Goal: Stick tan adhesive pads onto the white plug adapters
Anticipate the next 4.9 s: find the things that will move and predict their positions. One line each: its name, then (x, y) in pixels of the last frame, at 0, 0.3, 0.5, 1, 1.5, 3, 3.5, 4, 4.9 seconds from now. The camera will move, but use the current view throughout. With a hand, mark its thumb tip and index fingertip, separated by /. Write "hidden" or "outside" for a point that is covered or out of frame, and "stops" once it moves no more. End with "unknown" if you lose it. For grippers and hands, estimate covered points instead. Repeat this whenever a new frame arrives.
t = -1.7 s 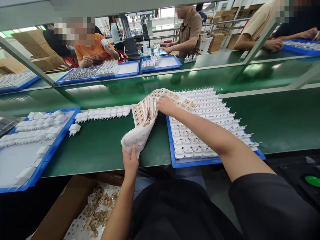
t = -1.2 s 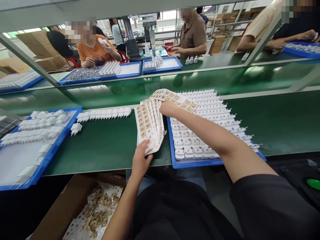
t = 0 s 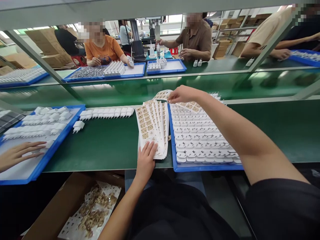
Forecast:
stack of tan adhesive pad sheets: (153, 128) (153, 128) (153, 128) (153, 128) (153, 128) (153, 128) (153, 128) (142, 141) (133, 156)
single tan adhesive pad: (170, 137) (170, 137) (170, 137) (170, 137) hidden (221, 174) (218, 173) stops
left hand: (148, 158)/(157, 145) (149, 159)/(157, 145) (149, 158)/(158, 145) (149, 158)/(157, 145) (149, 158)/(157, 144) (151, 157)/(157, 144) (150, 157)/(158, 145) (117, 169)/(131, 162) (96, 178)/(107, 171)
right hand: (171, 103)/(169, 103) (197, 162)/(190, 161) (206, 175)/(200, 172) (189, 157)/(186, 151) (167, 135)/(169, 137) (225, 181)/(216, 174) (211, 171)/(202, 166) (146, 209)/(142, 189) (126, 168)/(127, 168)

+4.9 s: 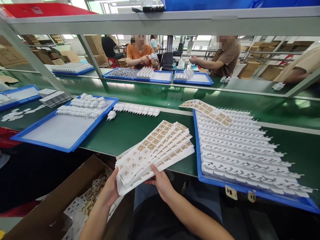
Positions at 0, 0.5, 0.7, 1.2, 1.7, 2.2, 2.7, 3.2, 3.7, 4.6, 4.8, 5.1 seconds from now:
stack of tan adhesive pad sheets: (154, 155) (140, 162) (130, 168) (128, 169) (129, 145) (151, 140) (155, 140) (156, 141) (157, 142) (153, 141) stops
left hand: (121, 166)/(128, 162) (108, 176)/(105, 166) (96, 182)/(95, 173) (96, 175)/(94, 168) (94, 150)/(93, 140) (121, 132)/(116, 126) (127, 128)/(126, 119) (131, 129)/(135, 125) (132, 131)/(135, 126) (130, 131)/(131, 118) (125, 131)/(129, 121) (124, 135)/(127, 129)
right hand: (152, 164)/(148, 165) (167, 171)/(159, 174) (176, 169)/(165, 170) (172, 168)/(161, 169) (161, 151)/(159, 148) (164, 162)/(168, 147) (168, 167)/(167, 147) (164, 160)/(172, 142) (122, 158)/(116, 155) (158, 149)/(157, 130) (159, 152)/(158, 133) (157, 152)/(157, 134)

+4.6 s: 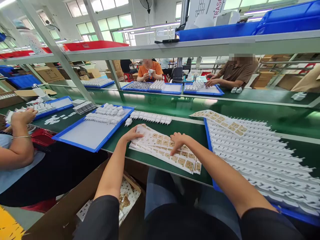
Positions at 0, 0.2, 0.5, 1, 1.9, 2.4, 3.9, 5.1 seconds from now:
stack of tan adhesive pad sheets: (165, 148) (164, 149) (164, 149) (163, 151) (159, 136) (160, 140) (161, 139) (179, 142)
left hand: (145, 136)/(145, 125) (141, 136)/(143, 128) (140, 140)/(142, 135) (135, 147)/(132, 138) (137, 145)/(137, 138) (136, 146)/(135, 135) (137, 146)/(136, 134) (171, 154)/(166, 148)
right hand: (171, 155)/(169, 137) (171, 158)/(170, 140) (169, 158)/(169, 141) (176, 154)/(172, 143) (177, 141)/(173, 131) (180, 143)/(173, 130) (188, 140)/(181, 131) (181, 121)/(184, 118)

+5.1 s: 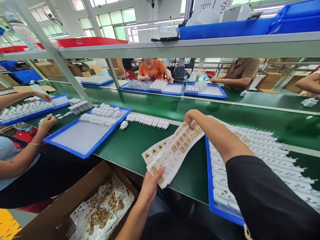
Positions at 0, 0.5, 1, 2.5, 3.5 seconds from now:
stack of tan adhesive pad sheets: (175, 151) (184, 160) (184, 157) stops
sheet of tan pads with dark cutouts: (153, 153) (168, 169) (169, 165) (170, 158) (157, 151)
left hand: (164, 166)/(161, 157) (182, 182)/(181, 172) (158, 182)/(158, 178) (166, 177)/(177, 173) (146, 161)/(149, 150)
right hand: (179, 127)/(182, 124) (173, 128)/(173, 126) (189, 140)/(181, 134) (177, 182)/(175, 169) (186, 182)/(179, 169)

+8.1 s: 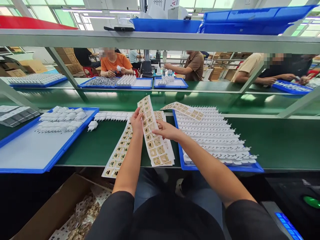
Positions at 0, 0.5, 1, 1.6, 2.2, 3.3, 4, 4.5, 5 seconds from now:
curled sheet of tan adhesive pads: (184, 110) (184, 110) (184, 110) (184, 110) (185, 110) (199, 128) stops
sheet of tan pads with dark cutouts: (120, 149) (120, 149) (120, 149) (120, 149) (120, 149) (129, 147) (133, 148) (131, 156) (140, 150)
sheet of tan adhesive pads: (153, 132) (186, 137) (177, 135) (131, 144) (135, 147) (132, 148) (136, 148) (138, 151) (131, 154)
half-used sheet of tan adhesive pads: hidden hidden (145, 139) (117, 154) (122, 158) (119, 164) (122, 165) (126, 172) hidden
left hand: (143, 113)/(139, 106) (158, 134)/(151, 132) (144, 128)/(142, 127) (120, 141)/(116, 139) (126, 146)/(125, 138) (115, 167)/(109, 173) (123, 164)/(122, 162) (127, 173)/(124, 170) (124, 173)/(125, 169)
right hand: (152, 130)/(151, 122) (183, 124)/(180, 114) (174, 125)/(170, 115) (143, 130)/(144, 127) (198, 112)/(199, 112) (219, 139)/(218, 133) (225, 140)/(222, 134) (146, 180)/(139, 177) (131, 198)/(126, 191)

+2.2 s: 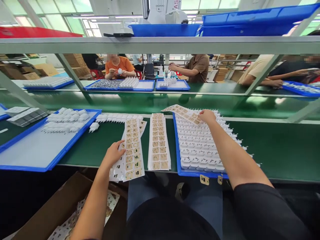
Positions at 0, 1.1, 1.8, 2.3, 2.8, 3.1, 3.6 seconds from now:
curled sheet of tan adhesive pads: (184, 113) (198, 132) stops
sheet of tan pads with dark cutouts: (142, 129) (120, 152) (122, 153) (122, 161) (135, 155) (128, 165) hidden
sheet of tan adhesive pads: (133, 149) (130, 150) (134, 150) (135, 154) (128, 157) (118, 166) (117, 158)
half-used sheet of tan adhesive pads: (120, 160) (116, 166) (119, 167) (122, 175) hidden hidden hidden
left hand: (124, 148)/(123, 141) (112, 169)/(106, 175) (119, 167)/(119, 164) (122, 176)/(120, 173) (119, 176)/(121, 172) (106, 190)/(104, 177) (96, 189)/(98, 173)
right hand: (197, 116)/(198, 115) (218, 144)/(217, 138) (223, 146)/(221, 139) (141, 185)/(134, 181) (124, 203)/(120, 195) (129, 191)/(127, 181) (111, 187)/(113, 177)

